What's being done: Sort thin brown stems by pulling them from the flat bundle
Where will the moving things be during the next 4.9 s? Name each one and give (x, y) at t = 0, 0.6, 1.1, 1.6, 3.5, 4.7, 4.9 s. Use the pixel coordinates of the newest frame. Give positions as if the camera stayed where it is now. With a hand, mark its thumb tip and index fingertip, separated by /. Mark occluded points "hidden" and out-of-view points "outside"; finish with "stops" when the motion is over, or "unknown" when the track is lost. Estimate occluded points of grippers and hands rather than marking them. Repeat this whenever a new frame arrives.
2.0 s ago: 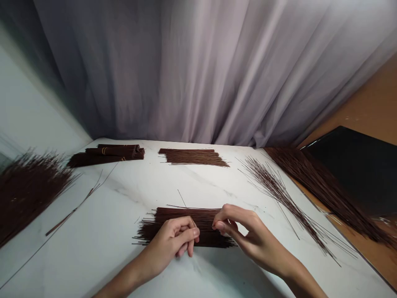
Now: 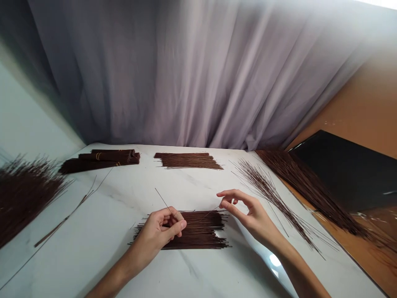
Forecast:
thin brown twisted stem: (177, 219) (188, 223) (187, 222) (187, 219) (183, 214) (183, 214) (186, 218)
left hand: (189, 220)/(183, 229) (193, 229)/(188, 236) (192, 224)/(186, 232) (189, 219)/(185, 233) (182, 215)/(188, 214) (182, 215)/(178, 230) (186, 216)/(183, 231)
right hand: (224, 199)/(219, 196) (206, 215)/(191, 204) (216, 208)/(204, 197) (223, 197)/(222, 197) unknown

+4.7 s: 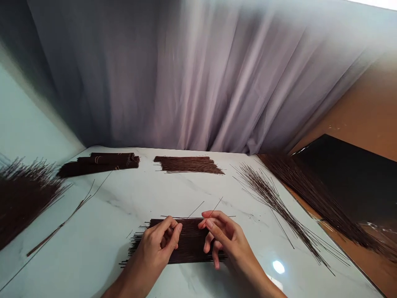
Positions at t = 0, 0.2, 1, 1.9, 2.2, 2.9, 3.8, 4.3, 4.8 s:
thin brown twisted stem: (182, 223) (185, 227) (263, 202) hidden hidden hidden hidden hidden hidden
thin brown stem: hidden hidden hidden hidden hidden hidden (204, 202) (172, 210) (171, 209)
left hand: (181, 224)/(177, 240) (185, 226)/(182, 241) (179, 232)/(184, 239) (177, 227)/(183, 234) (176, 226)/(182, 227) (171, 222)/(180, 226) (178, 230)/(184, 239) (183, 221)/(184, 232) (177, 212)/(175, 227)
right hand: (206, 223)/(201, 219) (192, 238)/(186, 232) (251, 196)/(250, 202) (245, 185)/(247, 181) (198, 170)/(199, 165) (196, 165)/(196, 163) (206, 204)/(204, 206) (187, 223)/(187, 224) (193, 230)/(187, 231)

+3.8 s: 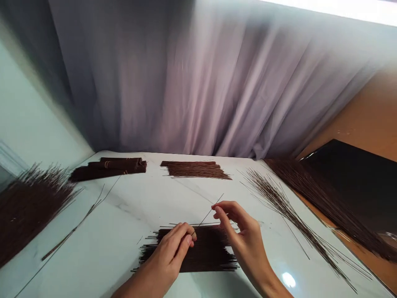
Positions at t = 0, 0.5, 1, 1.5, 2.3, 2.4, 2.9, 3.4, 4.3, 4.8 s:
thin brown stem: (198, 226) (190, 231) (184, 224) (185, 226) (190, 231) (202, 263) (186, 225) (209, 273) (204, 260) (191, 233)
thin brown stem: (215, 209) (183, 215) (182, 215) (180, 217) (184, 221) (194, 236) (183, 220) (203, 250) (201, 246) (188, 227)
left hand: (190, 237)/(196, 246) (195, 227)/(196, 239) (189, 218)/(187, 234) (190, 220)/(188, 234) (194, 229)/(191, 247) (205, 256)/(200, 272) (190, 222)/(186, 241) (215, 267)/(206, 287) (208, 255)/(204, 276) (194, 228)/(192, 246)
right hand: (218, 210)/(215, 213) (199, 230)/(198, 230) (205, 237)/(199, 238) (206, 237)/(201, 240) (201, 240)/(204, 249) (206, 250)/(210, 258) (212, 240)/(207, 243) (222, 236)/(218, 247) (213, 231)/(213, 243) (213, 243)/(217, 256)

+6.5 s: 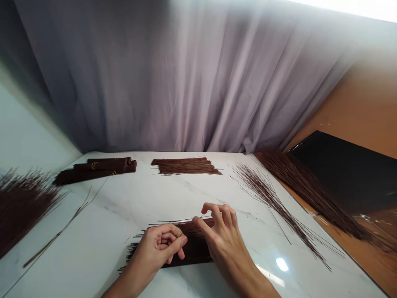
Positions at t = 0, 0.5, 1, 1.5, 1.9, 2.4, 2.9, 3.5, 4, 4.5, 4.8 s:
thin brown stem: (185, 237) (180, 230) (181, 233) (180, 229) (178, 226) (168, 225) (276, 199) hidden hidden hidden hidden
thin brown stem: hidden hidden hidden hidden hidden hidden (187, 221) (180, 224) (176, 222) (171, 220) (165, 221)
thin brown stem: hidden hidden hidden hidden hidden hidden hidden hidden hidden (196, 167) (218, 182)
left hand: (190, 235)/(185, 244) (185, 229)/(181, 242) (187, 234)/(182, 248) (185, 230)/(180, 245) (184, 226)/(179, 240) (170, 218)/(173, 222) (173, 226)/(179, 231) (171, 224)/(179, 228) (173, 223)/(178, 234) (172, 219)/(179, 226) (171, 215)/(179, 219)
right hand: (204, 223)/(195, 222) (219, 207)/(218, 216) (220, 203)/(220, 202) (229, 196)/(223, 198) (214, 207)/(211, 214) (164, 258)/(162, 262) (272, 192)/(270, 191) (225, 180)/(223, 178) (193, 170)/(193, 164) (199, 167)/(200, 165) (219, 185)/(218, 183)

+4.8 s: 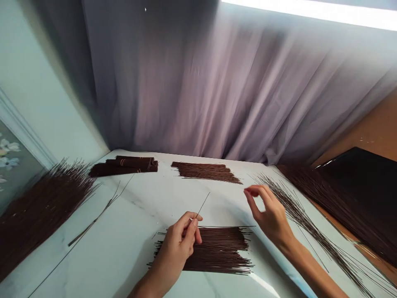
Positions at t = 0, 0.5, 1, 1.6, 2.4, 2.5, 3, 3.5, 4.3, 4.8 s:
thin brown stem: (192, 223) (195, 228) (197, 227) (216, 254) (220, 260) outside (208, 234) (213, 249) (209, 237) (209, 242)
thin brown stem: (244, 191) (206, 216) (199, 220) (210, 240) (216, 249) (227, 277) (205, 231) (211, 241) (206, 232) (206, 240)
left hand: (200, 218)/(205, 224) (203, 219)/(206, 230) (203, 218)/(204, 231) (223, 257)/(220, 278) (226, 266)/(221, 286) outside (211, 232)/(211, 252) (222, 247)/(218, 272) (214, 234)/(212, 256) (218, 238)/(212, 252)
right hand: (246, 194)/(244, 192) (229, 232)/(225, 232) (225, 237)/(218, 236) (228, 249)/(228, 255) (230, 252)/(233, 260) (234, 251)/(236, 260) (237, 261)/(242, 274) (233, 250)/(235, 261) (243, 264)/(240, 277) (248, 247)/(245, 254)

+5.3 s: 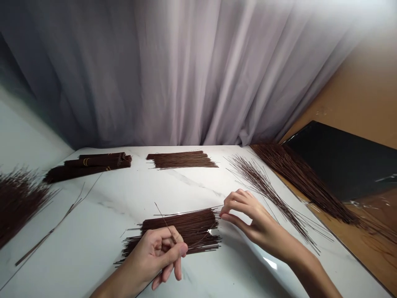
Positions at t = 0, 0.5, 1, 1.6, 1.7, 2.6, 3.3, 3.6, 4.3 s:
thin brown stem: (182, 244) (184, 254) (184, 238) (186, 242) (186, 241) (174, 224) (279, 200) hidden hidden
left hand: (190, 242)/(182, 255) (193, 251)/(185, 263) (189, 236)/(182, 248) (189, 242)/(183, 257) (188, 239)/(183, 253) (174, 218)/(182, 222) (174, 222)/(180, 228) (175, 221)/(178, 225) unknown
right hand: (223, 214)/(222, 219) (222, 211)/(210, 205) (207, 225)/(197, 227) (234, 199)/(228, 198) (234, 198)/(230, 204) (170, 256)/(177, 262) (276, 194)/(277, 199) (216, 213)/(212, 208) (205, 219)/(198, 224)

